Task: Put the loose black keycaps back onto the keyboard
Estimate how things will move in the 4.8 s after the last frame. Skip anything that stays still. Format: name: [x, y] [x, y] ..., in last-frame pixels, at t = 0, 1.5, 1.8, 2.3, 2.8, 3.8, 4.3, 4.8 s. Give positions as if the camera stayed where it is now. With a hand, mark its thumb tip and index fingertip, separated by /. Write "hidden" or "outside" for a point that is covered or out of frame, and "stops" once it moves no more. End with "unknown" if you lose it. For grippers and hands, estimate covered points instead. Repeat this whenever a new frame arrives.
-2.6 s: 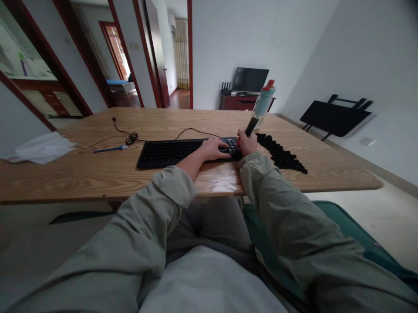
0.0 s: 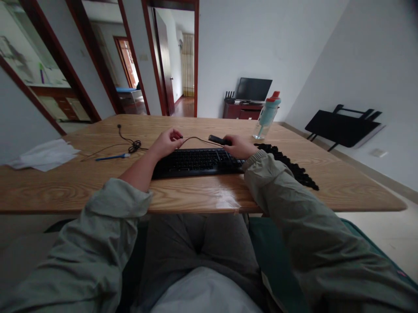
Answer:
black stick-shaped prying tool: [220, 141] [201, 155] stops
small black keycap: [175, 138] [233, 184] [245, 194] [296, 193] [296, 185] [294, 188] [293, 187] hidden
left hand: [185, 142]/[182, 138] [240, 193]/[231, 183] [245, 201]/[250, 195] [198, 251]/[209, 244] [168, 246]/[170, 233] stops
right hand: [223, 149]/[221, 147] [242, 195]/[236, 188] [249, 200]/[244, 188] [301, 197]/[295, 191] [301, 189]/[296, 184] [296, 187]/[295, 187] [295, 190]/[296, 187] [299, 205]/[296, 192]

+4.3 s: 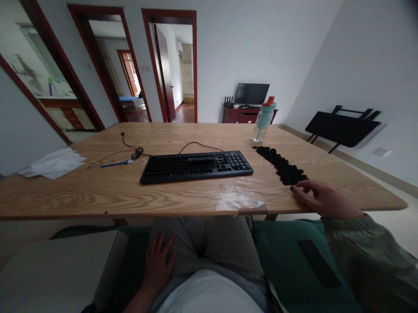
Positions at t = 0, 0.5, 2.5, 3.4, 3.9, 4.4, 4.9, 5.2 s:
black stick-shaped prying tool: [201, 159] [201, 159] [201, 159] [259, 139] [265, 150] stops
left hand: [170, 250]/[173, 237] [170, 251]/[172, 237] [187, 174]/[184, 157] [186, 149]/[185, 146] [212, 156]/[212, 156] [214, 158]/[214, 158] [226, 164]/[226, 165] [231, 166]/[231, 167]
right hand: [294, 190]/[295, 188] [298, 205]/[293, 193] unknown

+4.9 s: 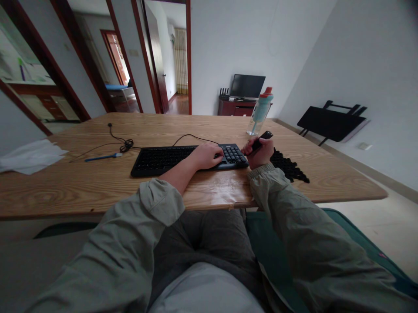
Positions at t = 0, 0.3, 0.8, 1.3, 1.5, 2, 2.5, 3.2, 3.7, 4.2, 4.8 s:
black stick-shaped prying tool: [260, 142] [259, 142] [259, 141] [260, 151] [261, 146] [258, 145] [255, 139] [254, 137] [258, 137] [260, 140] [270, 132]
right hand: [262, 135]/[253, 144] [258, 138]/[252, 146] [256, 136]/[253, 144] [245, 154]/[247, 158] [248, 150]/[250, 153] [242, 147]/[246, 152] [237, 140]/[243, 148] [243, 134]/[245, 145] [248, 131]/[247, 144] [253, 131]/[249, 143] [253, 130]/[254, 138]

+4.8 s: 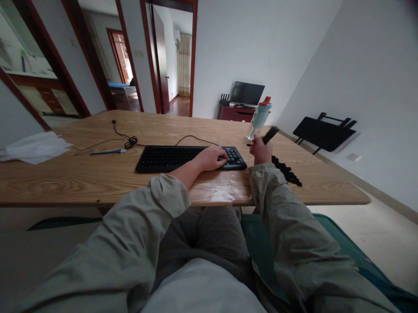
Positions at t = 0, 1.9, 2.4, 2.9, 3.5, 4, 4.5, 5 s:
black stick-shaped prying tool: [267, 137] [326, 146] [257, 146] [263, 146] [263, 149] [268, 154] [263, 156] [262, 155]
small black keycap: [250, 145] [298, 169] stops
left hand: [225, 161]/[226, 160] [211, 151]/[211, 151] [213, 154]/[215, 154] [238, 161]/[239, 161] [235, 161]/[236, 159] [236, 160]/[238, 159] [236, 161]/[236, 162] [236, 160]/[236, 162]
right hand: [252, 135]/[253, 142] [311, 149]/[308, 155] [245, 151]/[247, 153] [247, 146]/[249, 149] [242, 154]/[246, 153] [244, 154]/[246, 156] [239, 159]/[244, 160] [241, 155]/[247, 155]

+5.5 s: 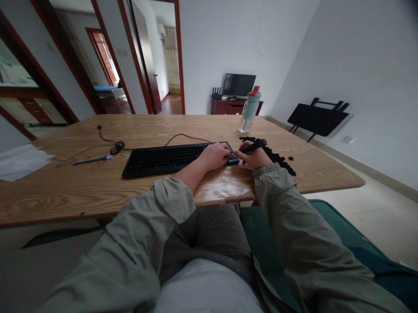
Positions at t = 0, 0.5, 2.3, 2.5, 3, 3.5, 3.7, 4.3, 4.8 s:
black stick-shaped prying tool: [252, 148] [251, 157] hidden [244, 134] [229, 137] [262, 124] [265, 124] [269, 169] [310, 138]
small black keycap: hidden hidden hidden hidden hidden [239, 138] [239, 139] [258, 170] [298, 146]
left hand: [228, 157]/[228, 160] [223, 157]/[226, 155] [209, 153]/[208, 151] [210, 154]/[209, 152] [209, 155]/[209, 153] [206, 151]/[208, 150] [202, 150]/[204, 149] [199, 152]/[200, 152] [198, 152]/[199, 152]

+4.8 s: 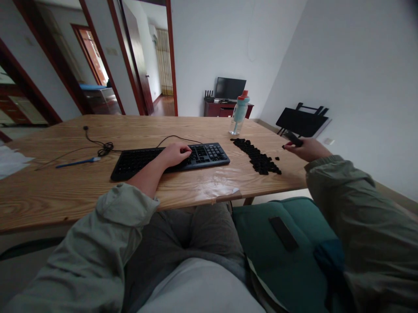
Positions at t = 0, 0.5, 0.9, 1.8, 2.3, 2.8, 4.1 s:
black stick-shaped prying tool: [294, 140] [273, 148] [277, 141] [246, 143] [243, 150] [247, 155] [234, 137]
left hand: [190, 154]/[191, 154] [190, 154]/[190, 154] [190, 154]/[191, 154] [221, 161]/[223, 160] [224, 159]/[223, 159] [218, 157]/[218, 155] [217, 156]/[218, 156]
right hand: [281, 152]/[284, 152] [269, 155]/[273, 157] [270, 146]/[274, 150] [231, 142]/[234, 153] [228, 150]/[233, 159] [229, 153]/[232, 157] [225, 144]/[227, 149]

